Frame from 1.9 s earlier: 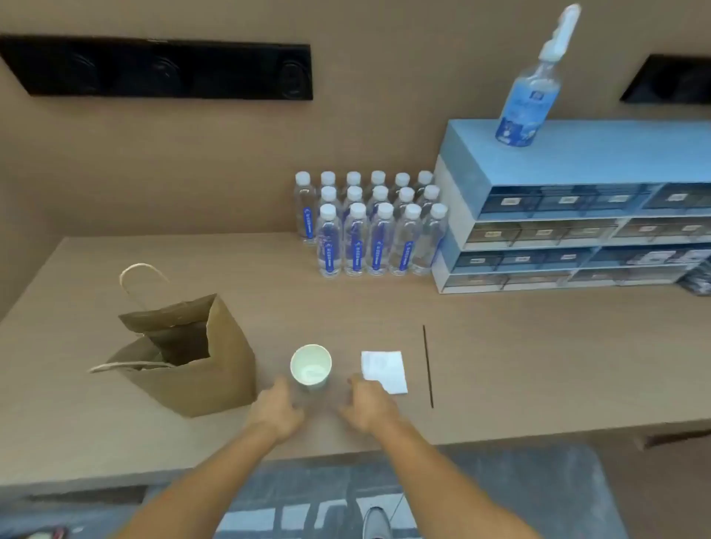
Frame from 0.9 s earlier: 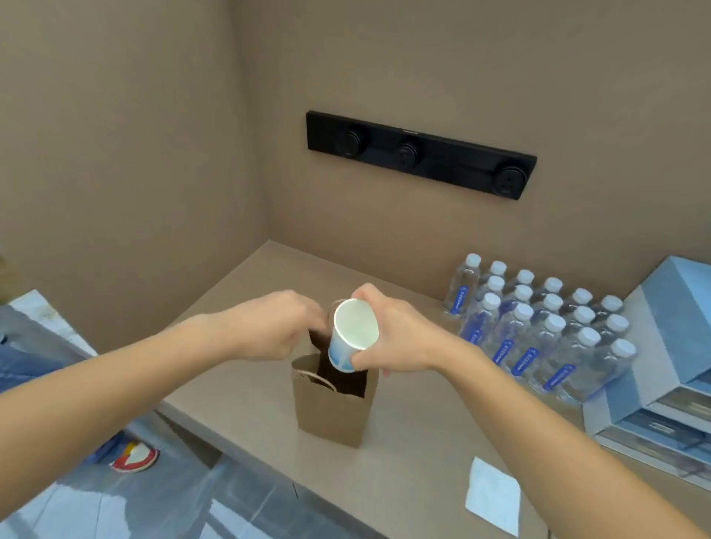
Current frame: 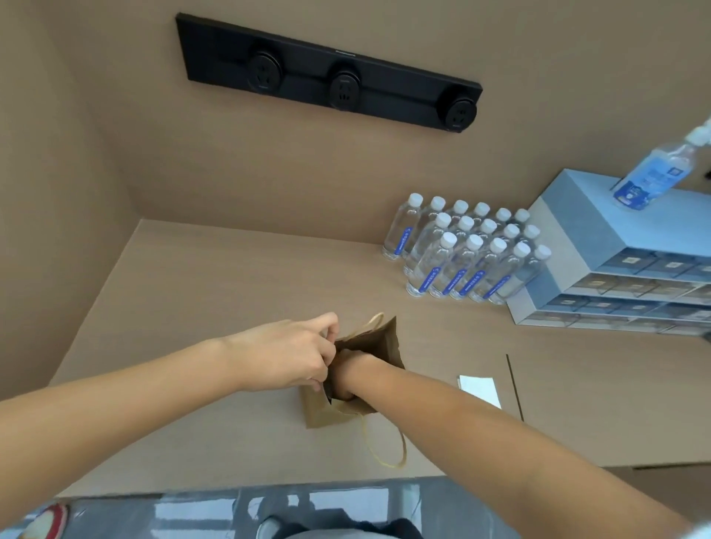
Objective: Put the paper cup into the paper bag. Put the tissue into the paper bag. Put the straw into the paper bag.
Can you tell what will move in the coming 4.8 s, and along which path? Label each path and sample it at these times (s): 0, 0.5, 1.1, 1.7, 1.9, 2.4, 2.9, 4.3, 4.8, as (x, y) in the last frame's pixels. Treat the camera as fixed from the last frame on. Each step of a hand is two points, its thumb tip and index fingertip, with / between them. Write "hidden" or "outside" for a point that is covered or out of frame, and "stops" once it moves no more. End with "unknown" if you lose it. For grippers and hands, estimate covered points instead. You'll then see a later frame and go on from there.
white tissue: (480, 391) (475, 394) (468, 398) (449, 384) (411, 344) (341, 358) (351, 370) stops
thin dark straw: (514, 387) (514, 387) (514, 387) (514, 387) (514, 387) (514, 387) (514, 387) (475, 390) (481, 398)
left hand: (330, 382)/(312, 383) (312, 359)/(322, 373) (288, 418)/(263, 381) (290, 405)/(266, 378) (294, 399)/(262, 376) (292, 399)/(259, 377) (293, 399)/(263, 379) (290, 414)/(257, 392) unknown
right hand: (341, 384)/(335, 384) (340, 373)/(339, 366) (475, 401)/(460, 375) (455, 367)/(446, 366) (425, 321)/(417, 337) (361, 360)/(357, 363) (487, 349)/(483, 343) (486, 413)/(490, 411) (483, 408)/(484, 412)

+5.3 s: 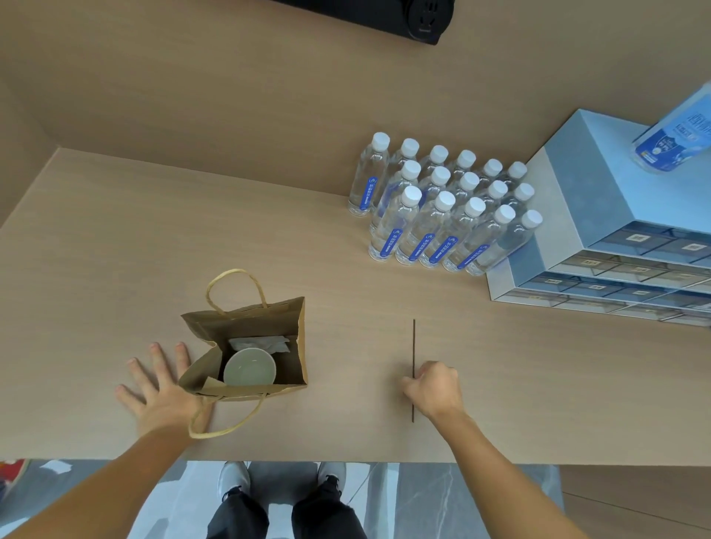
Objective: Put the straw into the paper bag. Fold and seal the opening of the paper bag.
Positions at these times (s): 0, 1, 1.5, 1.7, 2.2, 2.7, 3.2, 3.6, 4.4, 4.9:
thin dark straw: (413, 369) (230, 336) (244, 349) (244, 349) hidden hidden hidden hidden hidden hidden
brown paper bag with handles: (251, 351) (251, 351) (251, 351) (251, 370) (256, 367) (257, 368) (255, 364) (248, 359) (255, 368) (256, 358)
left hand: (201, 389)/(168, 351) (205, 372)/(176, 343) (182, 398)/(209, 372) (204, 397)/(227, 361) (211, 381)/(219, 353) (213, 358)/(221, 331) (236, 378)/(214, 313) (228, 379)/(219, 322) (229, 357)/(228, 340) (187, 371)/(242, 350)
right hand: (412, 382)/(419, 391) (269, 310)/(265, 313) (325, 386)/(296, 355) (282, 393)/(273, 356) (291, 370)/(298, 357) (291, 353)/(291, 334) (280, 374)/(302, 315) (277, 378)/(286, 311) (286, 351)/(282, 342) (299, 358)/(278, 357)

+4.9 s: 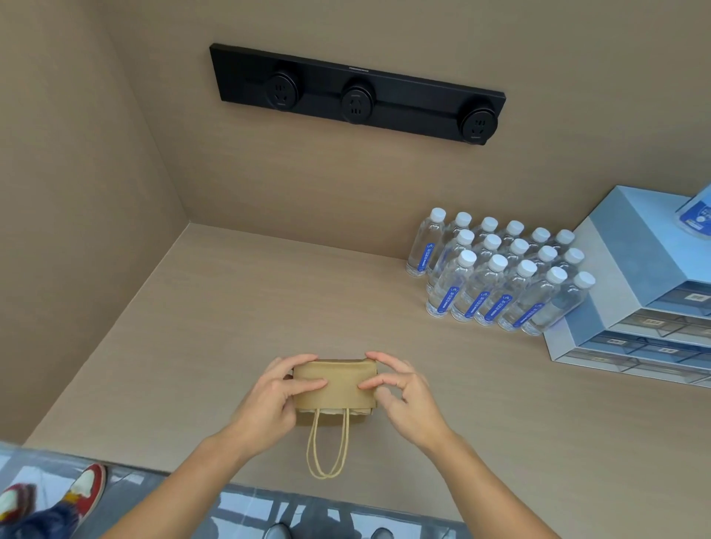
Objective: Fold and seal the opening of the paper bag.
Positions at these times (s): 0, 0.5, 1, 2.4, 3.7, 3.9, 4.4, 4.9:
brown paper bag with handles: (334, 391) (333, 391) (332, 389) (332, 360) (325, 353) (325, 352) (320, 348) (321, 346)
left hand: (282, 395)/(328, 380) (320, 373)/(328, 368) (318, 364)/(319, 365) (317, 360)/(310, 317) (305, 351)/(317, 339) (304, 353)/(314, 343) (307, 342)/(309, 336) (317, 325)/(321, 320)
right hand: (375, 391)/(357, 388) (354, 377)/(355, 356) (351, 384)/(354, 362) (348, 376)/(359, 336) (349, 360)/(355, 333) (347, 360)/(365, 341) (343, 347)/(343, 344) (332, 324)/(331, 323)

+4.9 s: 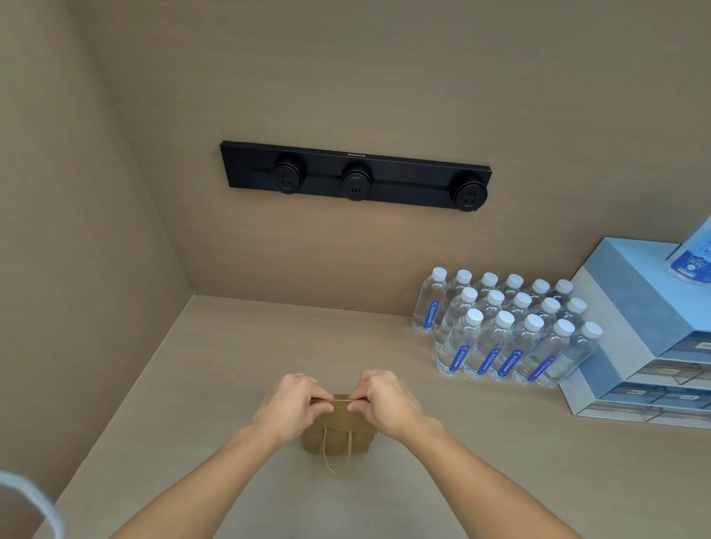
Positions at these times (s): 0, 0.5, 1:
left hand: (332, 402)/(335, 395) (320, 396)/(322, 394) (319, 394)/(318, 393)
right hand: (348, 400)/(346, 399) (359, 398)/(359, 399) (387, 395)/(369, 396)

